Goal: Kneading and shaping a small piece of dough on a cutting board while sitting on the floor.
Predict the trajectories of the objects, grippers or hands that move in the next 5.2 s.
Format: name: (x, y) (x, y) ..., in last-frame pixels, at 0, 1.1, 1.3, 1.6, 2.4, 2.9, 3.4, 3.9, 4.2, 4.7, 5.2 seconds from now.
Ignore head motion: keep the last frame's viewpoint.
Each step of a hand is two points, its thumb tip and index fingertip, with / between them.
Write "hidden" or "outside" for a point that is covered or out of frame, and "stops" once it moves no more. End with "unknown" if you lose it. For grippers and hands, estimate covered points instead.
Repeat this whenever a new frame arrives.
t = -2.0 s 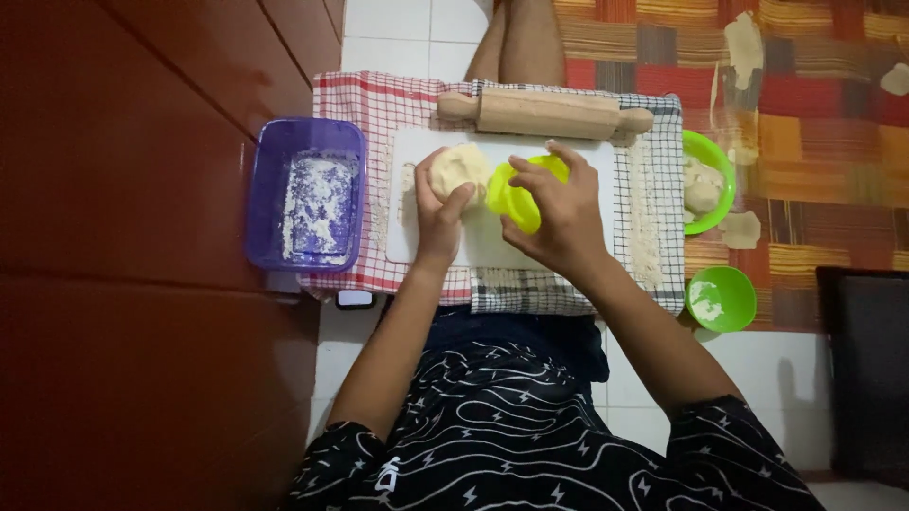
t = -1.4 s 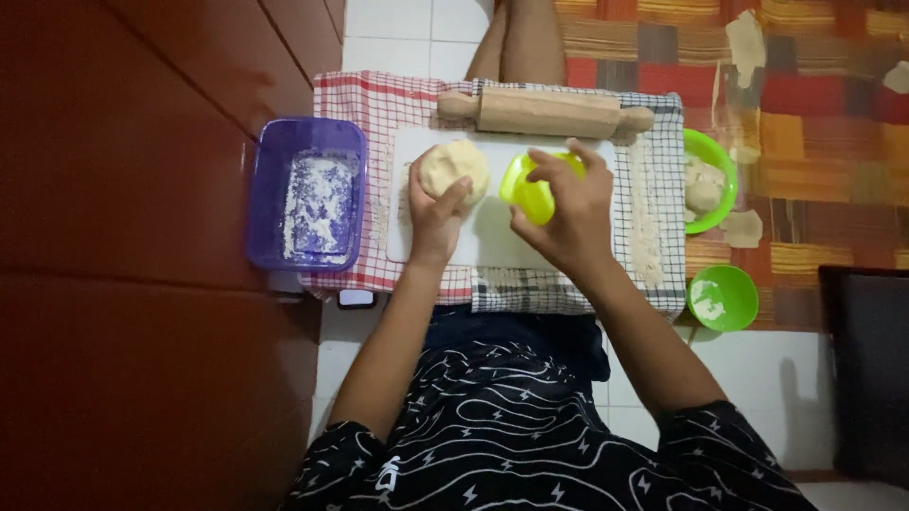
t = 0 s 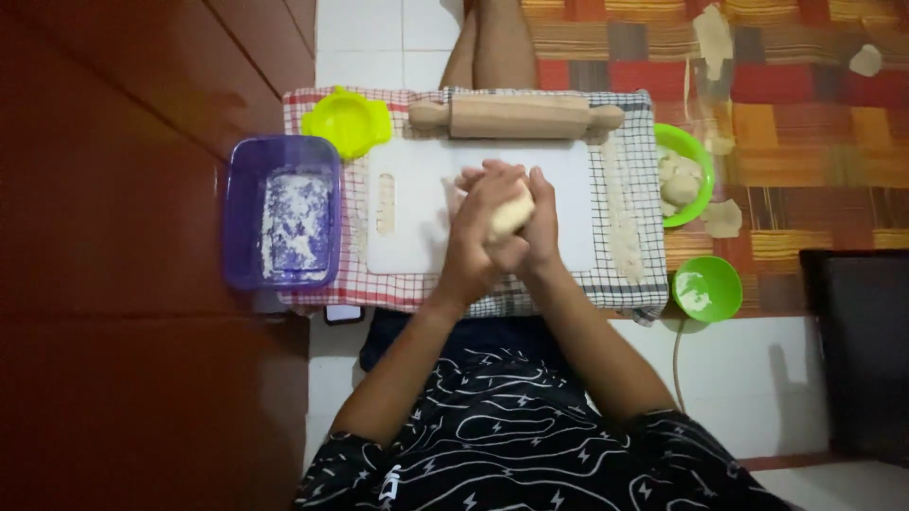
pale dough ball: (508, 210) (477, 213) (488, 209) (488, 204) (487, 206) (486, 205) (485, 207) (486, 207) (485, 207) (461, 187) (452, 184)
small green flour bowl: (707, 290) (707, 290) (707, 290) (741, 295) (735, 300) (723, 303) stops
left hand: (536, 245)/(524, 186) (449, 183)/(470, 185) (487, 194)/(483, 177) (493, 202)/(478, 170) (490, 201)/(478, 171) (491, 201)/(479, 171) (489, 202)/(479, 174) (500, 207)/(476, 172) (522, 241)/(500, 178) (469, 190)/(451, 164) (437, 175)/(440, 154)
right hand: (540, 165)/(489, 157) (741, 207)/(743, 196) (732, 265)/(745, 228) (720, 261)/(720, 272) (699, 267)/(705, 295) (683, 302)/(699, 300) (678, 313)/(680, 301) (683, 311)/(683, 302) (685, 311)/(687, 305) (740, 281)/(750, 286) (551, 181)/(549, 174)

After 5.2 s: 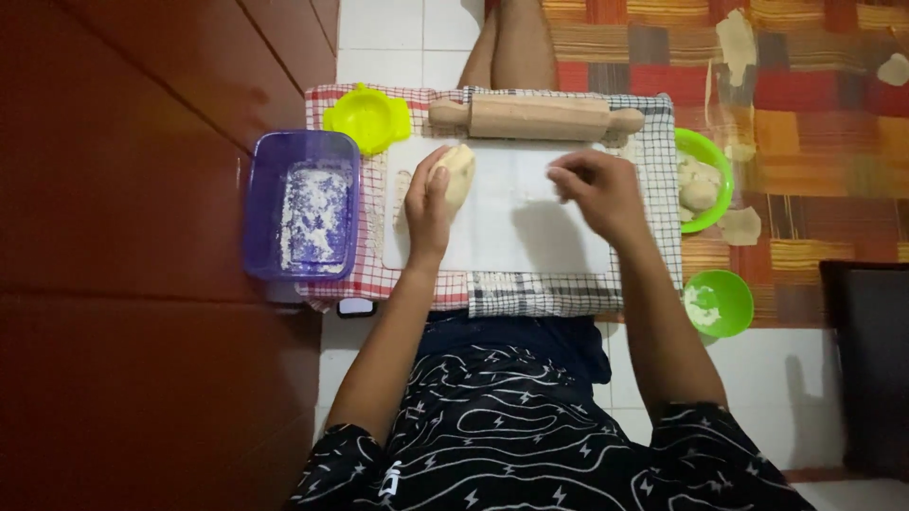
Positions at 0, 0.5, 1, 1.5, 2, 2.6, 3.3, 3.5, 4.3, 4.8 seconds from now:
pale dough ball: (453, 177) (451, 177) (467, 180) (504, 207) (508, 207) (510, 202) (502, 205) stops
left hand: (438, 167)/(441, 147) (435, 166)/(439, 148) (477, 184)/(461, 152) (524, 227)/(517, 161) (514, 216)/(512, 186) (522, 220)/(509, 195) (484, 217)/(486, 170) (444, 200)/(461, 157) (426, 201)/(458, 172) (433, 196)/(466, 180)
right hand: (552, 176)/(551, 169) (515, 210)/(515, 186) (516, 202)/(509, 172) (528, 209)/(516, 180) (514, 222)/(509, 186) (509, 240)/(507, 201) (483, 201)/(488, 176) (480, 198)/(485, 190) (491, 195)/(487, 192) (493, 200)/(492, 193)

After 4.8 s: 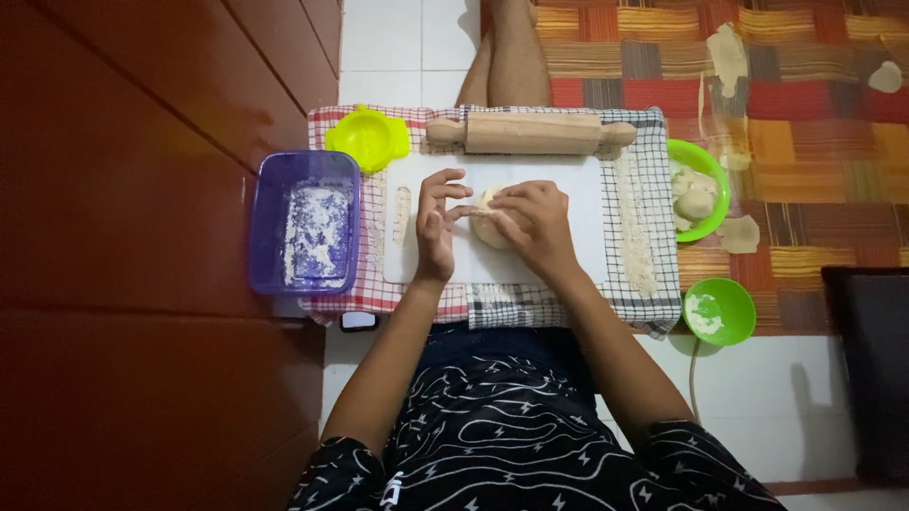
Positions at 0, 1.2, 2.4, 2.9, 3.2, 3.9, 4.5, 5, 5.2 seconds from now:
left hand: (431, 210)/(463, 194) (484, 221)/(490, 212) (497, 208)/(499, 199) (490, 210)/(491, 205) (503, 218)/(498, 182) (462, 197)/(480, 191) (455, 198)/(475, 192) (523, 240)/(504, 194) (538, 244)/(505, 191)
right hand: (491, 212)/(489, 205) (498, 215)/(498, 213) (532, 201)/(521, 179) (507, 207)/(511, 181) (510, 187)/(503, 185) (515, 234)/(506, 204) (494, 252)/(494, 214) (571, 191)/(560, 185) (558, 149)/(564, 105)

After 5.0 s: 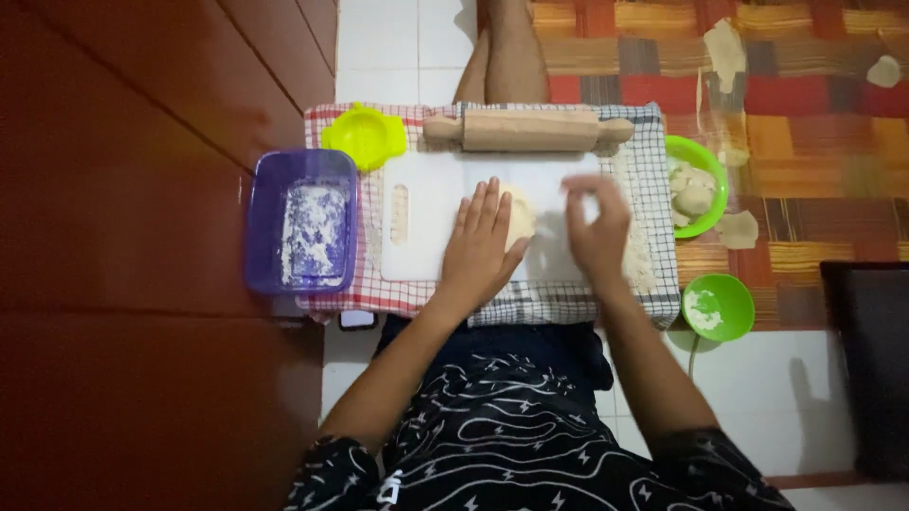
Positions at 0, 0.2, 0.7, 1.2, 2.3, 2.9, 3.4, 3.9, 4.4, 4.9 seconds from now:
left hand: (526, 240)/(507, 195) (541, 244)/(508, 191) (511, 203)/(496, 169) (500, 198)/(508, 208) (516, 218)/(499, 217) (511, 214)/(502, 217) (504, 218)/(496, 217) (519, 245)/(502, 226) (529, 231)/(518, 198) (499, 232)/(509, 200)
right hand: (574, 191)/(563, 186) (561, 149)/(568, 106) (534, 191)/(546, 124) (541, 205)/(545, 162) (551, 216)/(544, 194) (540, 214)/(533, 207) (539, 218)/(534, 212) (533, 222)/(526, 215) (524, 225)/(521, 215) (500, 245)/(500, 232)

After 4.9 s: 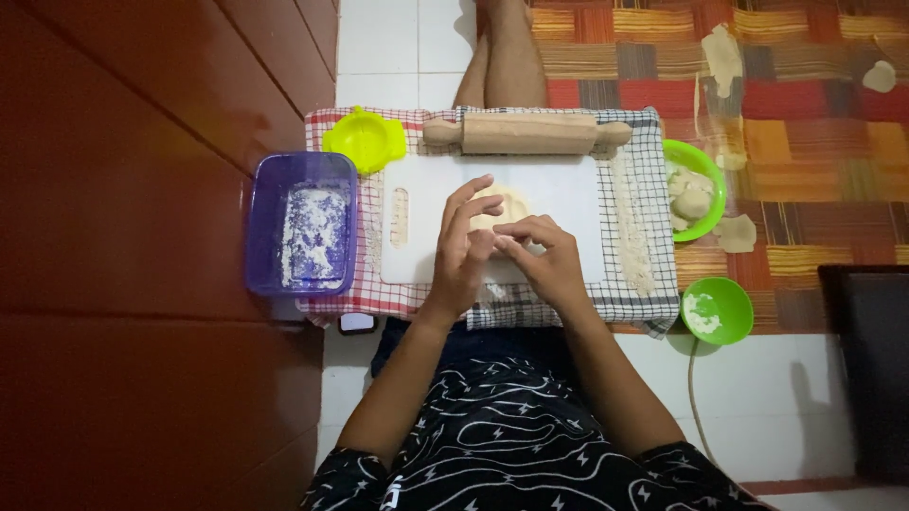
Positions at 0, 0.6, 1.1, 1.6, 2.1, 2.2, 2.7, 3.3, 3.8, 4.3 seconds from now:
left hand: (491, 231)/(502, 199) (514, 252)/(512, 209) (530, 263)/(519, 215) (503, 252)/(495, 207) (467, 233)/(468, 195) (480, 219)/(483, 195) (514, 229)/(510, 220) (509, 229)/(508, 225) (499, 227)/(493, 227) (496, 226)/(484, 197)
right hand: (493, 244)/(494, 231) (503, 229)/(495, 232) (500, 237)/(508, 232) (503, 229)/(498, 226) (509, 225)/(505, 223) (508, 229)/(507, 225) (508, 219)/(512, 225) (512, 215)/(509, 242) (525, 216)/(524, 216) (530, 217)/(527, 214)

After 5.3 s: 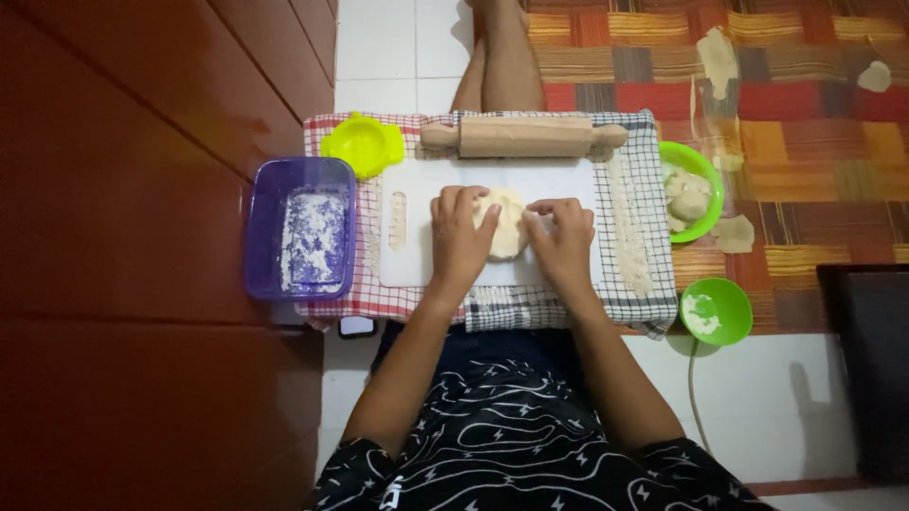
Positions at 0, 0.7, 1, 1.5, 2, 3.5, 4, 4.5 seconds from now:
left hand: (496, 209)/(487, 195) (498, 204)/(491, 219) (517, 218)/(511, 212) (499, 214)/(494, 214) (497, 213)/(487, 193) (514, 217)/(520, 212) (506, 202)/(509, 203) (502, 198)/(498, 201)
right hand: (526, 213)/(529, 210) (521, 206)/(523, 216) (521, 207)/(514, 219) (528, 209)/(521, 199) (536, 204)/(531, 195) (538, 221)/(558, 149) (538, 224)/(559, 162) (543, 227)/(568, 164)

